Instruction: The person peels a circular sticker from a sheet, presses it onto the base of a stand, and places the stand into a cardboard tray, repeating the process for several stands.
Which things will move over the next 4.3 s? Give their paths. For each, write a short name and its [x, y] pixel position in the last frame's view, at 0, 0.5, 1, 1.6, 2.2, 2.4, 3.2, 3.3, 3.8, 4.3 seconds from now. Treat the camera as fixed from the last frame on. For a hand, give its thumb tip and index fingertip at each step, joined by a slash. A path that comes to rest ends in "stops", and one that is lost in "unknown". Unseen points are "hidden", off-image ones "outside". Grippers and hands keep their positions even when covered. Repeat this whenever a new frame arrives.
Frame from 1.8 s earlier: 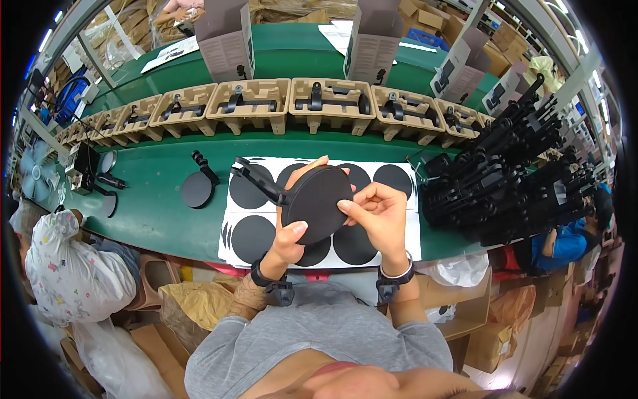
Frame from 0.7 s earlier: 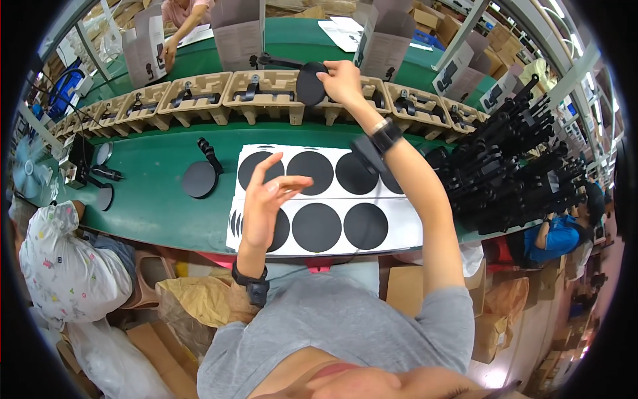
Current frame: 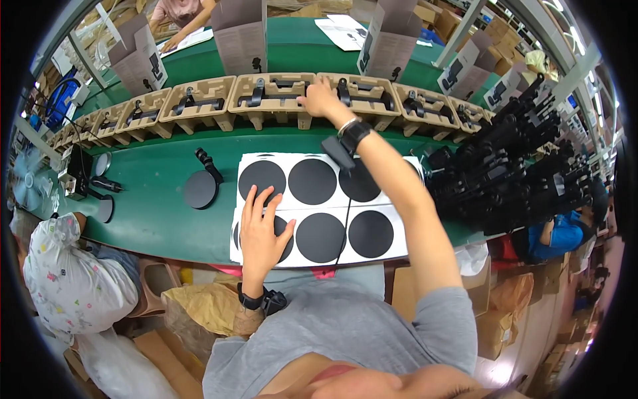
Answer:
black round-base stand: [307, 96] [290, 90] stops
black round-base stand: [200, 188] [200, 188] [200, 188] [197, 178] [179, 185] [236, 190] [253, 195] [252, 194] [247, 189] [219, 173]
black circular sticker: [370, 233] [370, 233] [356, 240] [451, 210] [383, 196] [282, 216] [269, 199] [269, 199] [259, 191] [238, 169]
left hand: [288, 222]/[278, 200] [287, 221]/[274, 199] [284, 220]/[271, 197] [206, 197]/[183, 164] [148, 193]/[177, 152] [191, 193]/[254, 150] [229, 202]/[274, 151] [235, 207]/[275, 151] [216, 188]/[261, 147] [256, 196]/[235, 160]
right hand: [293, 101]/[309, 97] [355, 228]/[338, 218] [363, 224]/[358, 220] [465, 210]/[478, 212] [396, 209]/[412, 207] [313, 211]/[330, 207] [303, 199]/[315, 201] [301, 198]/[314, 200] [288, 188]/[318, 185] [265, 181]/[254, 157]

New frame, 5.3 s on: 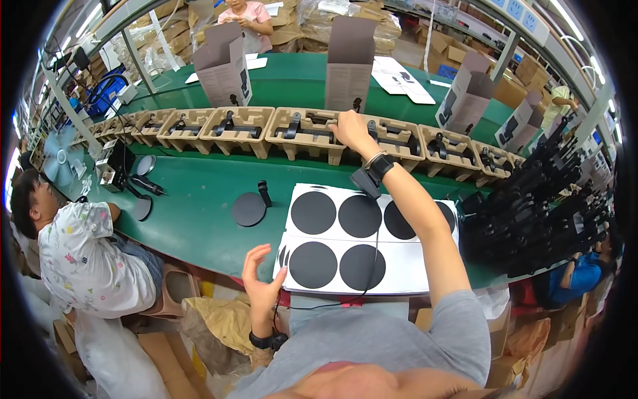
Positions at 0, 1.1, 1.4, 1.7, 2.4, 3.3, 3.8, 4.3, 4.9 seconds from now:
black round-base stand: [249, 208] [249, 208] [249, 208] [249, 208] [232, 194] [252, 205] [260, 211] [254, 213] [223, 200]
black circular sticker: [362, 267] [362, 267] [362, 267] [334, 265] [348, 209] [275, 214] [249, 212] [240, 212] [208, 198]
left hand: [284, 267]/[269, 249] [305, 267]/[291, 240] [314, 262]/[300, 236] [305, 257]/[297, 236] [241, 210]/[222, 176] [222, 209]/[267, 162] [226, 215]/[274, 164] [256, 234]/[264, 164] [233, 215]/[245, 165]
right hand: [333, 128]/[343, 125] [332, 232]/[313, 228] [339, 259]/[324, 254] [339, 252]/[324, 250] [367, 199]/[366, 190] [336, 222]/[339, 215] [329, 221]/[328, 213] [314, 220]/[319, 218] [283, 242]/[278, 211]

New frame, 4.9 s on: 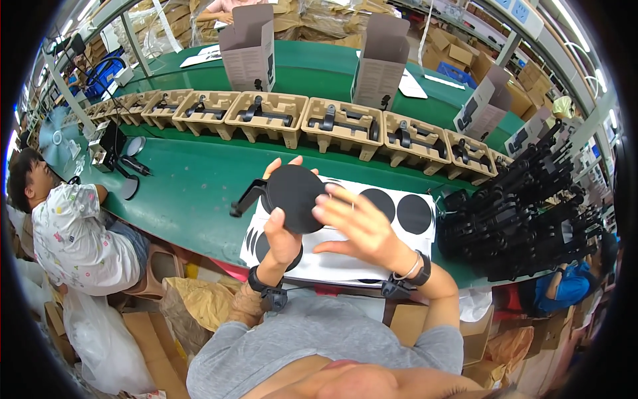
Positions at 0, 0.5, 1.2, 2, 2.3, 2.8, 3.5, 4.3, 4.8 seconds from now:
black round-base stand: [294, 198] [305, 118] [300, 125] [300, 106] stops
black circular sticker: [296, 199] [305, 117] hidden hidden hidden hidden hidden hidden hidden
left hand: [281, 210]/[285, 156] [271, 222]/[306, 184] [286, 271]/[276, 231] [284, 262]/[270, 224] [284, 253]/[270, 215] [282, 249]/[271, 213] [265, 256]/[252, 222] [201, 262]/[193, 226] [199, 258]/[192, 223]
right hand: [322, 237]/[324, 207] [322, 115]/[323, 101] [294, 127]/[305, 124] [350, 259]/[340, 208] [363, 257]/[370, 217] [369, 249]/[374, 213] [348, 257]/[358, 220] [289, 268]/[302, 239] [483, 242]/[496, 226]

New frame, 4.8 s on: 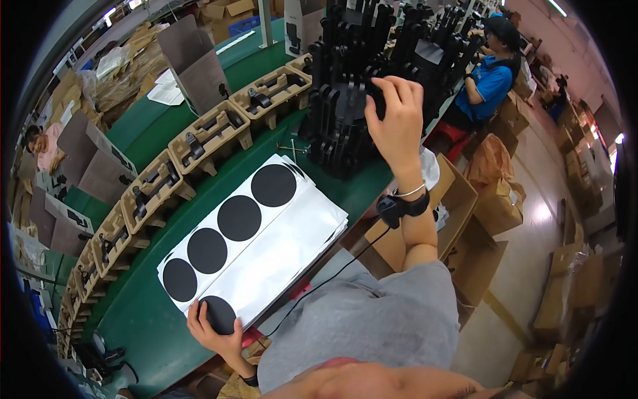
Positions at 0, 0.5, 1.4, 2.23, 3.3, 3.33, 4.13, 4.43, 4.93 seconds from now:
black round-base stand: hidden [344, 92] [367, 58] hidden [130, 181] [131, 181] [152, 169] [154, 163] [164, 159]
left hand: [236, 319]/[204, 305] [241, 313]/[208, 301] [242, 301]/[211, 290] [242, 281]/[209, 271] [242, 312]/[211, 302] [241, 311]/[210, 302] [246, 273]/[220, 265] [245, 269]/[220, 260] [250, 273]/[224, 265]
right hand: [377, 100]/[375, 83] [363, 104]/[336, 68] [387, 69]/[369, 38] outside [137, 177]/[137, 171] [138, 179]/[137, 170] [157, 168]/[157, 163] [156, 160]/[156, 156] [174, 165]/[168, 153]

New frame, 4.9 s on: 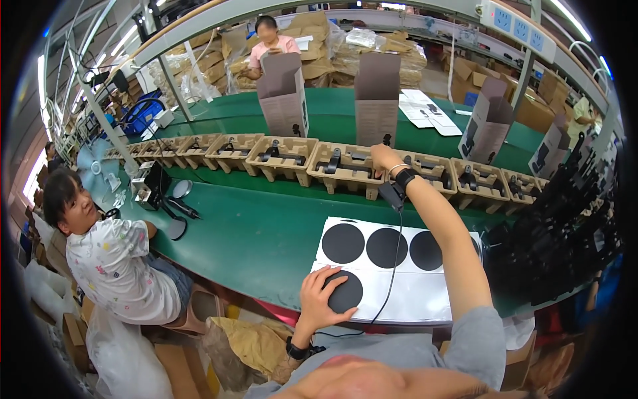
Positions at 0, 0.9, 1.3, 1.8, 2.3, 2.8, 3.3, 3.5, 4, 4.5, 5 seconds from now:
black round-base stand: [377, 164] [386, 167] [389, 161] stops
black round-base stand: hidden hidden hidden hidden hidden [550, 232] [564, 226] [576, 230] [449, 110] [352, 145] [350, 155]
left hand: [354, 305]/[347, 280] [353, 305]/[344, 279] [344, 310]/[336, 283] [318, 316]/[310, 286] [346, 311]/[338, 283] [342, 311]/[333, 283] [328, 309]/[319, 280] [328, 311]/[320, 282] [336, 311]/[326, 282] [338, 309]/[327, 281] [327, 314]/[319, 286]
right hand: [378, 176]/[381, 163] [394, 176]/[392, 166] [479, 168]/[469, 149] [578, 231]/[579, 212] [555, 258]/[547, 216] [553, 252]/[553, 213] [570, 230]/[568, 209] [589, 226]/[587, 206] [453, 93]/[451, 87] [353, 131]/[358, 131] [345, 157]/[353, 154]

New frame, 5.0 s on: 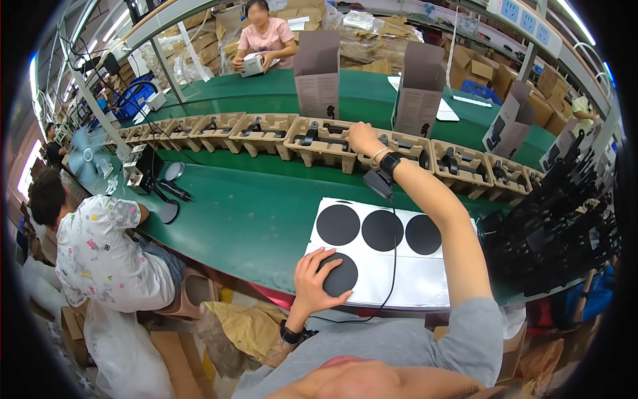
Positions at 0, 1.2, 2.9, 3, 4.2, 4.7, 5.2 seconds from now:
black round-base stand: [350, 139] [430, 165] [430, 165] [430, 165] hidden hidden hidden
black round-base stand: hidden hidden [532, 252] [532, 251] [455, 162] [277, 111] [288, 120]
left hand: [348, 289]/[339, 264] [269, 347]/[262, 314] [281, 298]/[273, 270] [280, 298]/[272, 269] [259, 306]/[252, 276] [251, 302]/[243, 271] unknown

